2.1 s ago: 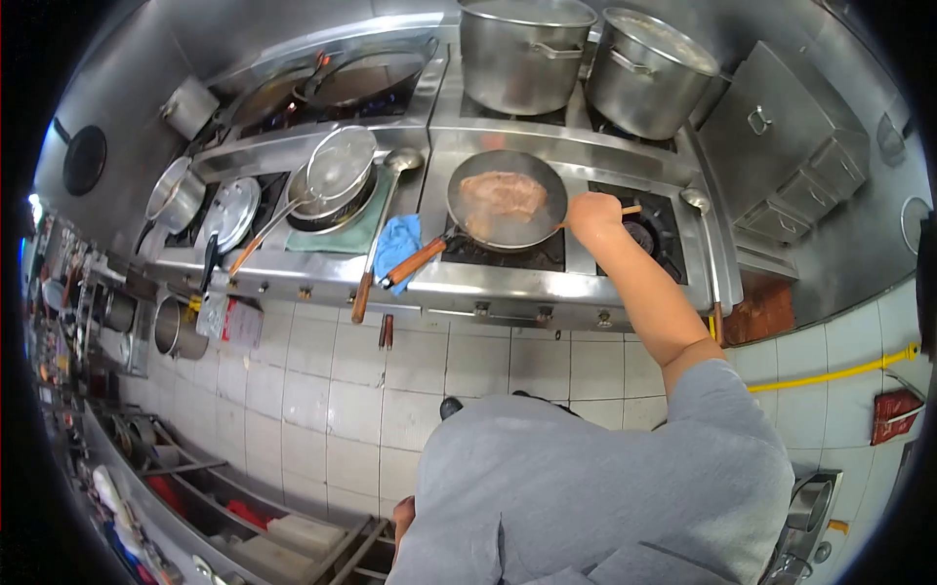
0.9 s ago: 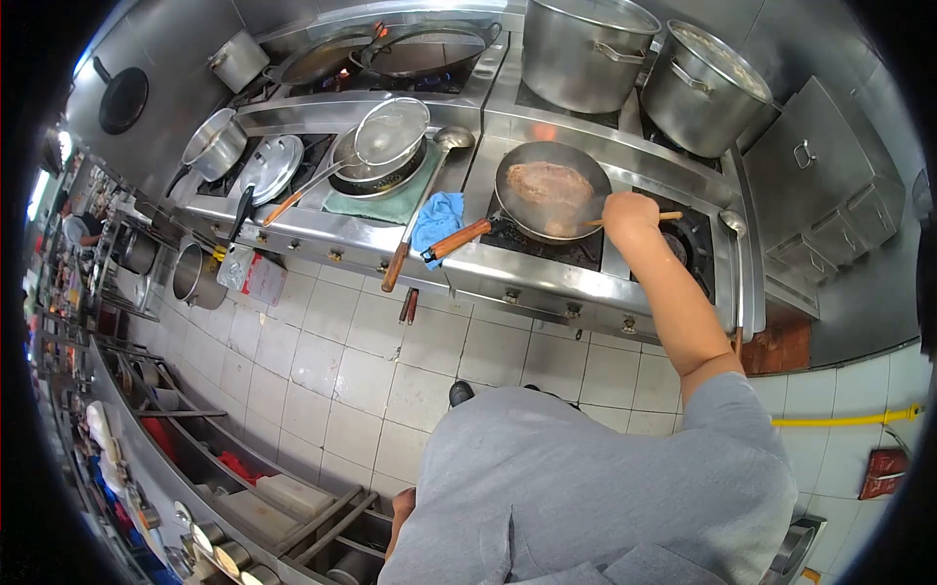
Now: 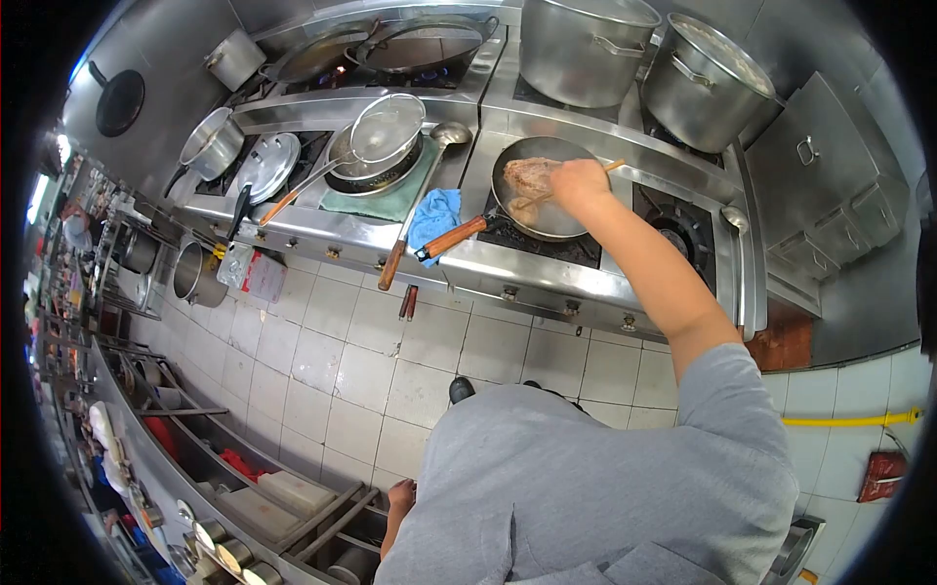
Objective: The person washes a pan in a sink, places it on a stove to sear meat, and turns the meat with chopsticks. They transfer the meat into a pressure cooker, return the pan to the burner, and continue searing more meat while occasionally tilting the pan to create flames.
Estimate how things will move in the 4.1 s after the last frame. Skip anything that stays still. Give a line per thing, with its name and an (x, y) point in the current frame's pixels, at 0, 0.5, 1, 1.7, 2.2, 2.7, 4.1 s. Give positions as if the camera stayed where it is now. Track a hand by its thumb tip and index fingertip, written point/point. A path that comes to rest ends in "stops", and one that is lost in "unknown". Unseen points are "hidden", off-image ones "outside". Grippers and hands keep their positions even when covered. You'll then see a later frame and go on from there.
wooden chopsticks: (577, 183) (571, 193) (607, 235) (578, 161) (645, 193) (587, 205) (629, 179)
small chunk of meat: (524, 211) (521, 206) (520, 204) (542, 217) (551, 223) (537, 218) (509, 188)
left hand: (412, 479)/(413, 476) (419, 474)/(420, 470) (419, 477)/(419, 474) (428, 483)/(427, 481) (412, 467)/(414, 466) (418, 474)/(419, 472) (411, 210)/(399, 181)
right hand: (566, 186)/(567, 188) (552, 197)/(554, 196) (602, 230)/(599, 228) (568, 180)/(570, 177) (635, 191)/(636, 192) (580, 205)/(581, 203) (617, 183)/(620, 183)

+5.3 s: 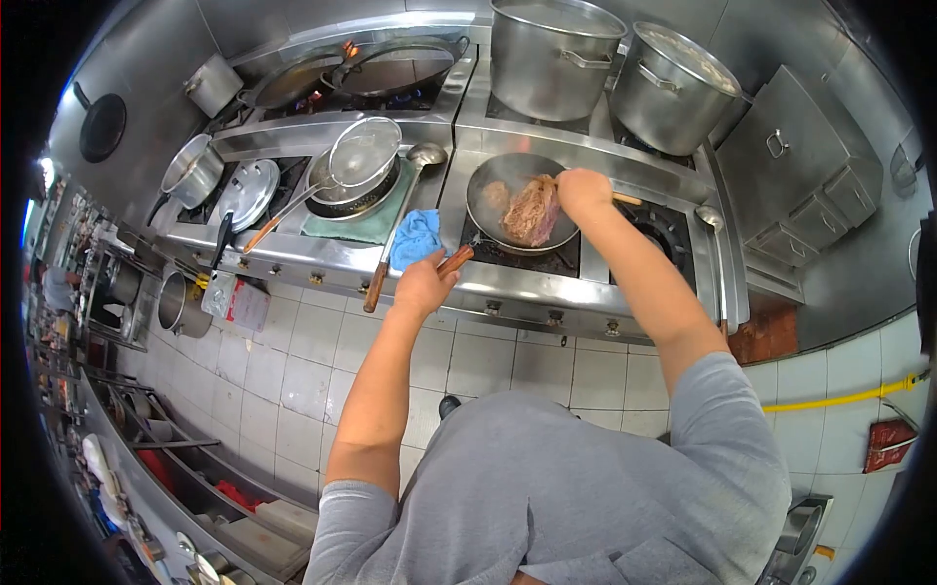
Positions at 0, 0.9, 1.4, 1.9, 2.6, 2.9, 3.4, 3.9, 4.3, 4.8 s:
wooden chopsticks: (597, 192) (625, 229) (601, 202) (572, 217) (553, 221) (581, 221) (602, 240) (602, 232) (582, 223) (549, 225)
large slab of meat: (533, 211) (551, 207) (518, 195) (515, 196) (525, 195) (530, 200) stops
small chunk of meat: (496, 196) (496, 196) (496, 196) (496, 196) (496, 196) (502, 238) (486, 230) stops
right hand: (569, 189)/(569, 191) (611, 228)/(610, 227) (582, 201)/(585, 202) (550, 216)/(553, 216) (536, 220)/(538, 219) (561, 220)/(565, 222) (585, 234)/(580, 231) (588, 223)/(583, 223) (558, 217)/(558, 217) (530, 228)/(533, 229)

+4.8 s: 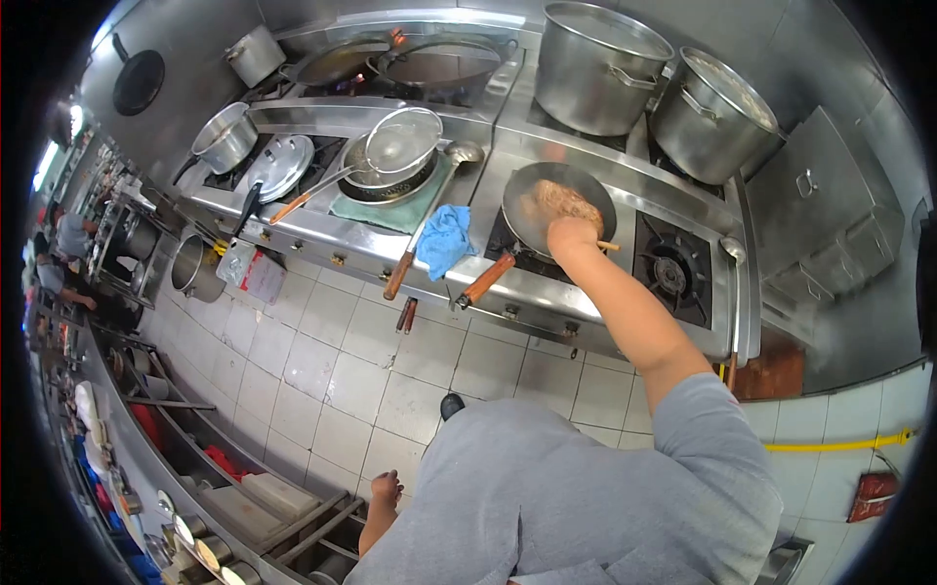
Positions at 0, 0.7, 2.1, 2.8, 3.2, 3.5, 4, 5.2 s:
wooden chopsticks: (580, 237) (596, 234) (551, 167) (614, 257) (612, 216) (568, 189) (566, 237) (485, 184)
small chunk of meat: (530, 211) hidden (525, 213) (537, 223) (540, 224) (536, 221) (514, 206) (432, 130)
left hand: (395, 468)/(394, 469) (395, 474)/(395, 474) (404, 487)/(403, 487) (401, 481)/(399, 481) (412, 470)/(404, 469) (431, 506)/(426, 505) (435, 502)/(434, 504) (344, 469)/(344, 471)
right hand: (561, 237)/(564, 238) (576, 235)/(579, 235) (536, 185)/(539, 181) (605, 248)/(600, 239) (597, 216)/(597, 218) (555, 194)/(558, 195) (557, 232)/(553, 226) (485, 191)/(484, 180)

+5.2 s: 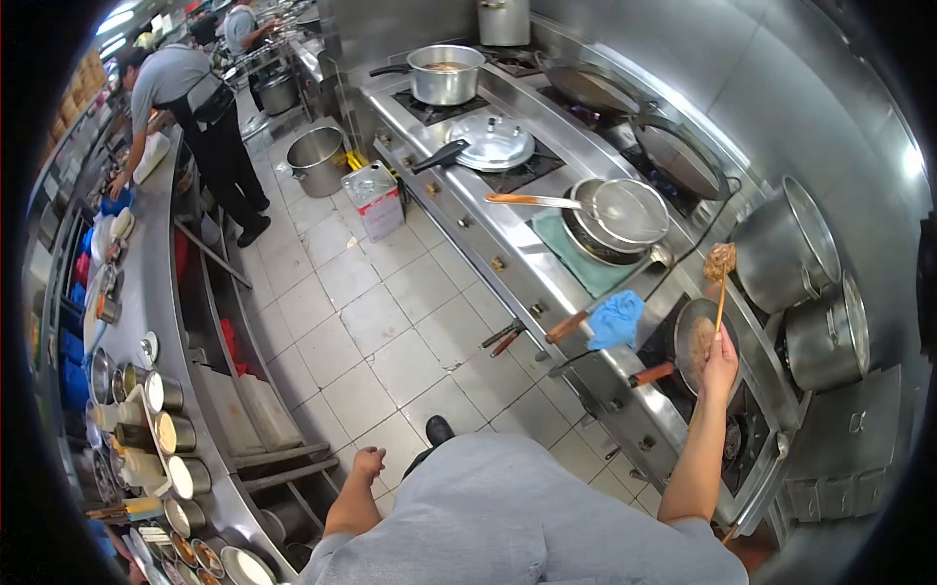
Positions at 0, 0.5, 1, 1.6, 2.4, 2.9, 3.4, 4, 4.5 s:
wooden chopsticks: (719, 325) (559, 172) (467, 77) (454, 77) (441, 48) (388, 174) (389, 372) (505, 465) (547, 401)
small chunk of meat: (719, 262) (534, 105) (454, 41) (447, 50) (432, 36) hidden hidden hidden hidden
left hand: (384, 452)/(377, 450) (348, 408)/(344, 410) (308, 344)/(307, 347) (297, 215)/(296, 217) (297, 219)/(300, 218) (342, 189)/(340, 189) (377, 331)/(396, 341) (485, 459)/(480, 459) (538, 398)/(538, 397)
right hand: (719, 332)/(717, 320) (559, 164)/(563, 161) (463, 71)/(467, 71) (451, 73)/(458, 70) (437, 48)/(446, 40) (379, 182)/(385, 184) (380, 362)/(385, 358) (409, 470)/(416, 485) (333, 463)/(327, 464)

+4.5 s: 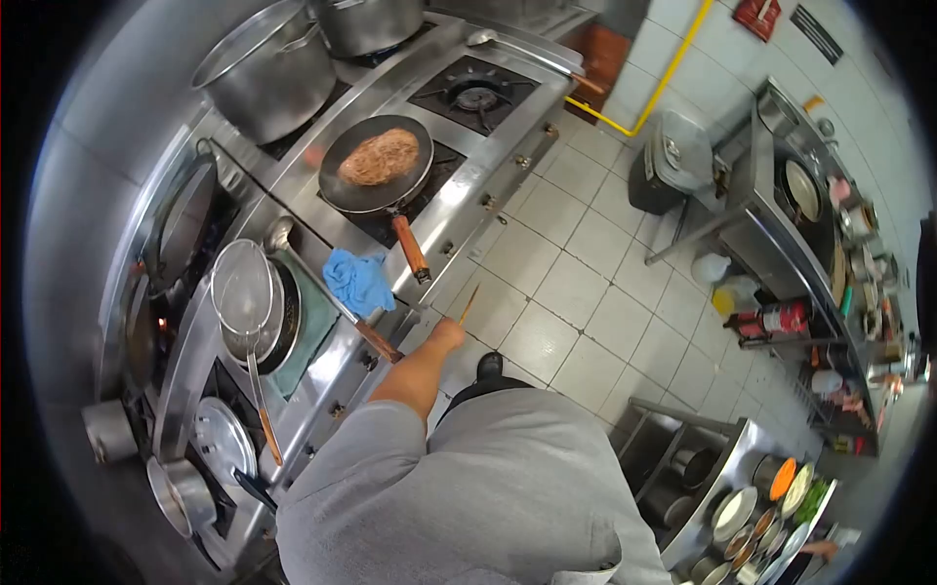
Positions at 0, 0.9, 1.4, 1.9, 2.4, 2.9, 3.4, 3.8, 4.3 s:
wooden chopsticks: (458, 325) (457, 406) (448, 398) (459, 386) (446, 400) stops
left hand: (458, 336)/(456, 335) (455, 416)/(453, 417) (444, 412)/(443, 413) (463, 394)/(457, 394) (447, 411)/(443, 412) stops
right hand: (591, 499)/(594, 501) (629, 443)/(632, 442) (637, 415)/(638, 416) (616, 443)/(615, 442) (621, 432)/(621, 432) (620, 438)/(619, 436) stops

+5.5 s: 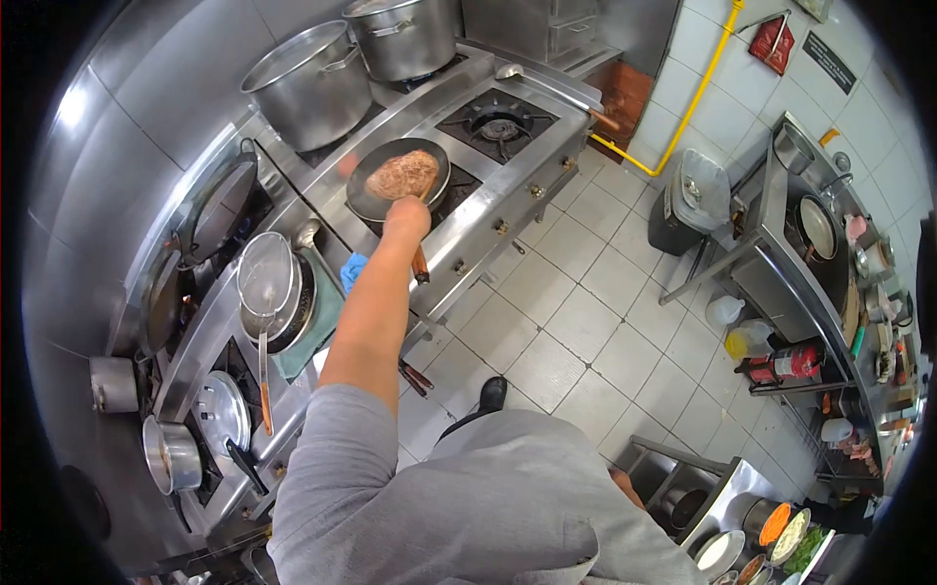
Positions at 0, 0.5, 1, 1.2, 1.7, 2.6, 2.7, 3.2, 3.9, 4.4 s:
wooden chopsticks: (414, 209) (386, 224) (428, 262) (538, 307) (472, 191) (462, 180) (461, 185) (476, 157) (456, 168) (464, 175)
large slab of meat: (403, 174) (395, 174) (394, 180) (394, 180) (394, 180) (392, 182) (386, 183) (398, 165) (390, 172) (389, 174)
left hand: (414, 212)/(414, 211) (382, 236)/(382, 230) (428, 302)/(419, 288) (522, 344)/(510, 331) (376, 260)/(355, 250) (409, 260)/(390, 251) (415, 255)/(397, 249) (415, 252)/(394, 251) (421, 249)/(407, 245) (394, 299)/(368, 305)
right hand: (601, 472)/(601, 473) (609, 471)/(608, 472) (599, 415)/(596, 417) (551, 353)/(539, 359) (511, 222)/(503, 202) (467, 181)/(468, 186) (469, 184)/(471, 191) (481, 160)/(482, 165) (460, 166)/(460, 168) (487, 176)/(478, 175)

